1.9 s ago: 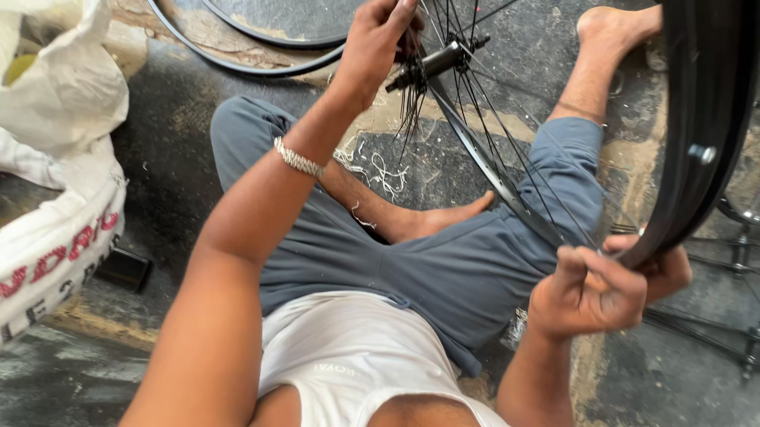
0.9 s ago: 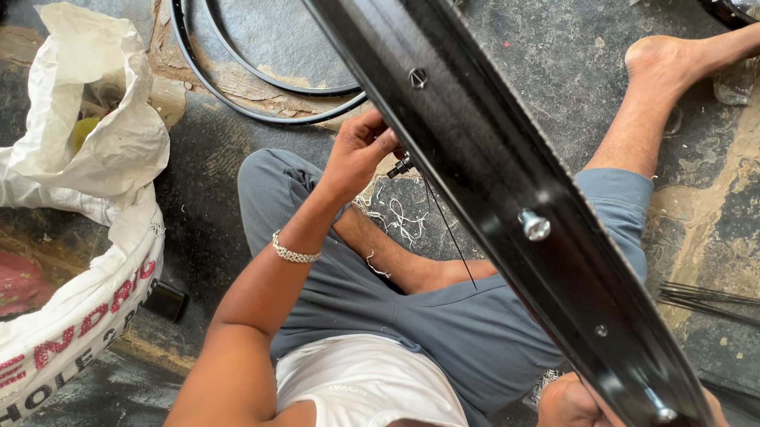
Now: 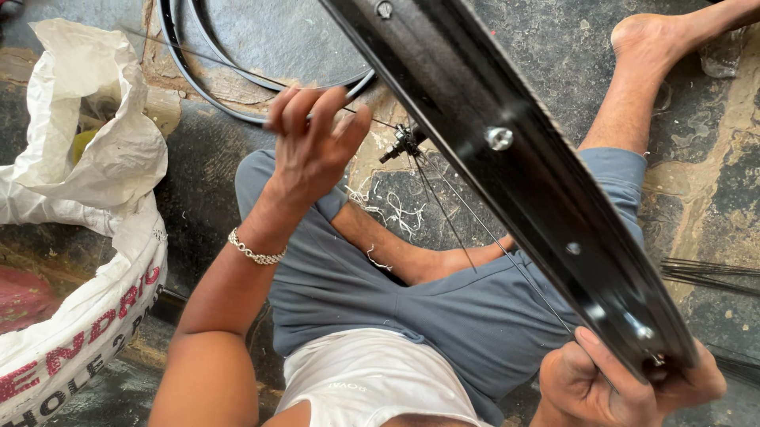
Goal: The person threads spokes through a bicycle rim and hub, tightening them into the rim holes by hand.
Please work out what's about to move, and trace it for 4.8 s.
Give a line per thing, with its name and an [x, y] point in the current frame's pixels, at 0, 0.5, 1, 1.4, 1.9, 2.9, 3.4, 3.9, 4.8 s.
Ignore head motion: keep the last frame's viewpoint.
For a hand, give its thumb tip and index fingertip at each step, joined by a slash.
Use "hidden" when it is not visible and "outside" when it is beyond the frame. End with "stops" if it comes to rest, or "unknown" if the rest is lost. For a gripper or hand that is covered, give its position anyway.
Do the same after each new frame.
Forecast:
black spoked bicycle wheel: [487, 148] [529, 149] [528, 110] [525, 124] [514, 103] [520, 63] [557, 58] [544, 54] [585, 34]
left hand: [351, 118]/[365, 110] [428, 163]/[427, 151] [474, 139]/[464, 138] [454, 86]/[469, 99] [488, 96]/[503, 121] outside/[631, 15] unknown
right hand: [625, 328]/[589, 320] [600, 331]/[602, 331] [631, 265]/[661, 264] [750, 291]/outside [733, 279]/outside outside outside outside outside

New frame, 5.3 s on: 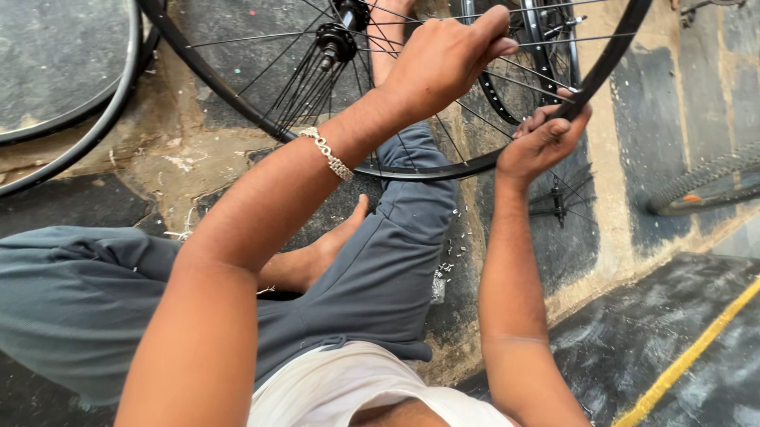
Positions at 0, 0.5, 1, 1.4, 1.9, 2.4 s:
black spoked bicycle wheel: [374, 36] [368, 28] [367, 21] [367, 16] [377, 17] [377, 18]
left hand: [519, 38]/[496, 28] outside outside outside outside outside
right hand: [565, 127]/[557, 92] [566, 122]/[561, 89] [561, 120]/[557, 93] [564, 116]/[560, 89] [572, 108]/[568, 82] [572, 107]/[568, 81]

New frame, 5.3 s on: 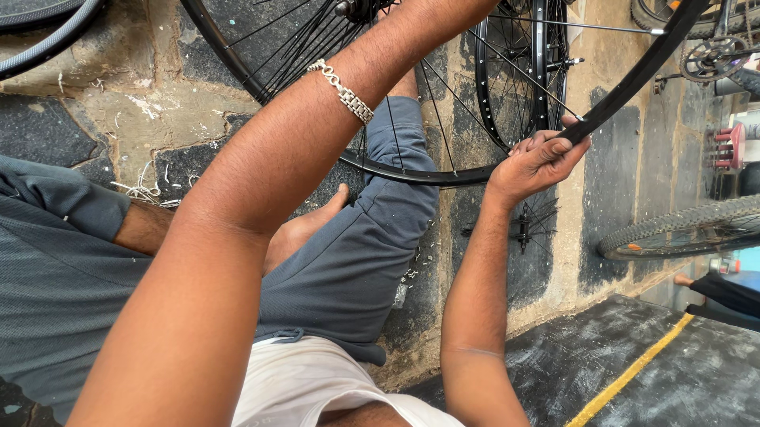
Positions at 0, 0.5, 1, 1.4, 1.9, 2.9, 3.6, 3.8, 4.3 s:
black spoked bicycle wheel: [404, 18] outside [461, 94] [425, 165] [362, 235] [411, 286] [405, 308] [396, 300] [382, 303]
small silver spoke nipple: hidden hidden hidden hidden hidden hidden [468, 231] [494, 309] [549, 412]
right hand: [570, 143]/[562, 121] [555, 166]/[554, 147] [410, 278]/[427, 266] [378, 304]/[398, 291] [413, 312]/[421, 288] [412, 253]/[414, 247] [476, 242]/[472, 235] [508, 315]/[498, 304] [550, 402]/[583, 414]

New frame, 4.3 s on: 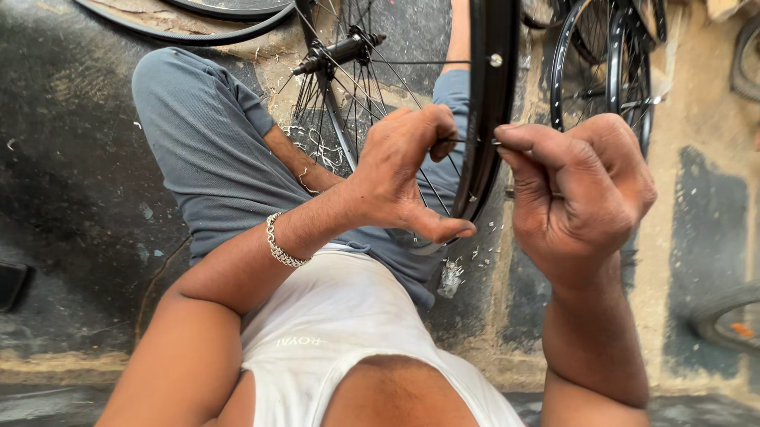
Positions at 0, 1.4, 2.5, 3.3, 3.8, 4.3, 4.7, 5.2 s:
black spoked bicycle wheel: [404, 83] [383, 82] [377, 78] [342, 51] [354, 52] [382, 45] [392, 68] [398, 68]
small silver spoke nipple: [496, 144] [494, 157] [494, 163] [537, 126] [536, 133] [511, 150] [499, 153] [497, 155]
left hand: [470, 225]/[441, 146] [455, 177]/[441, 146] [456, 157]/[446, 145] [456, 165]/[453, 145] [462, 166]/[457, 146] [467, 152]/[458, 135] [460, 147]/[451, 137] [460, 149]/[449, 142]
right hand: [500, 142]/[515, 132] [478, 169]/[503, 136] [485, 169]/[502, 145] [536, 143]/[542, 124] [541, 146]/[544, 131] [509, 153]/[518, 135] [494, 170]/[509, 135] [487, 162]/[508, 140]

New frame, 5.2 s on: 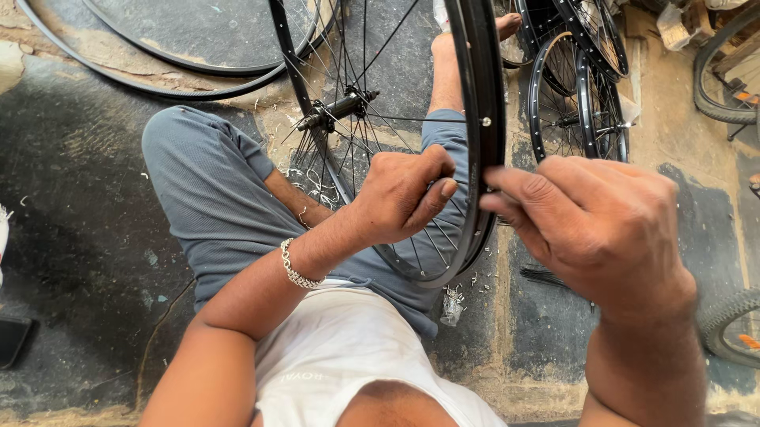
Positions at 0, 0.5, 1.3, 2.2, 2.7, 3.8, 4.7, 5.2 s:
black spoked bicycle wheel: [392, 113] [390, 113] [391, 115] [391, 118] [395, 126] [395, 140] stops
small silver spoke nipple: [489, 190] [490, 189] [490, 187] [484, 186] [482, 186] [447, 178] [442, 183] [442, 185]
small silver spoke nipple: hidden hidden hidden hidden hidden [506, 264] [456, 259] hidden
left hand: [454, 183]/[443, 176] [453, 185]/[444, 176] [454, 183]/[444, 176] [453, 183]/[445, 175] [453, 178]/[445, 174] [427, 254]/[452, 237] [436, 245]/[437, 242] [436, 247]/[440, 241]
right hand: [481, 196]/[498, 176] [482, 198]/[501, 174] [487, 202]/[501, 174] [485, 195]/[503, 170] [536, 210]/[533, 204] [505, 268]/[502, 268] [451, 268]/[467, 260] [448, 263]/[461, 254]

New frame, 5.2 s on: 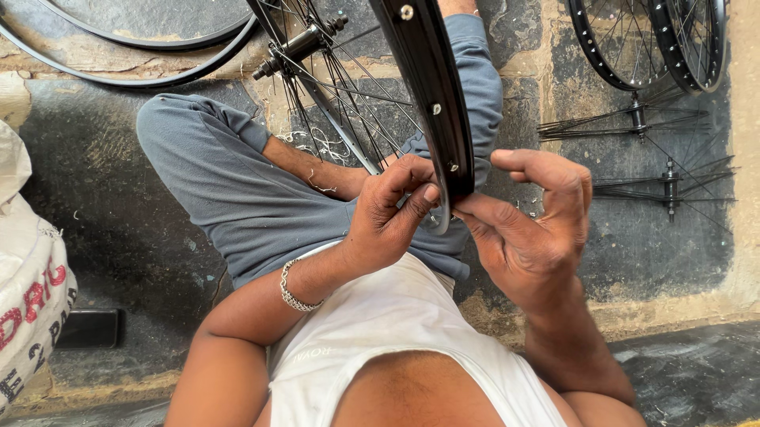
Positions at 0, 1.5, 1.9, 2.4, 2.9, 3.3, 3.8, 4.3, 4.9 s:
black spoked bicycle wheel: [368, 65] [377, 71] [393, 72] [381, 75] [389, 44] [375, 23] [399, 12] [406, 12] [388, 19]
small silver spoke nipple: [436, 109] [425, 124] [446, 122] [461, 111] hidden hidden hidden hidden hidden
left hand: [438, 190]/[445, 181] [447, 202]/[453, 198] [457, 195]/[466, 190] [463, 191]/[477, 169] [475, 107]/[492, 103] [466, 74]/[479, 44] [347, 72]/[336, 94] [308, 64]/[298, 81] [364, 83]/[391, 107]
right hand: [453, 208]/[463, 197] [469, 210]/[474, 199] [474, 211]/[488, 198] [419, 231]/[471, 210] [417, 203]/[445, 186] [423, 192]/[457, 164] [416, 185]/[438, 156] [428, 170]/[438, 123] [422, 162]/[422, 150]

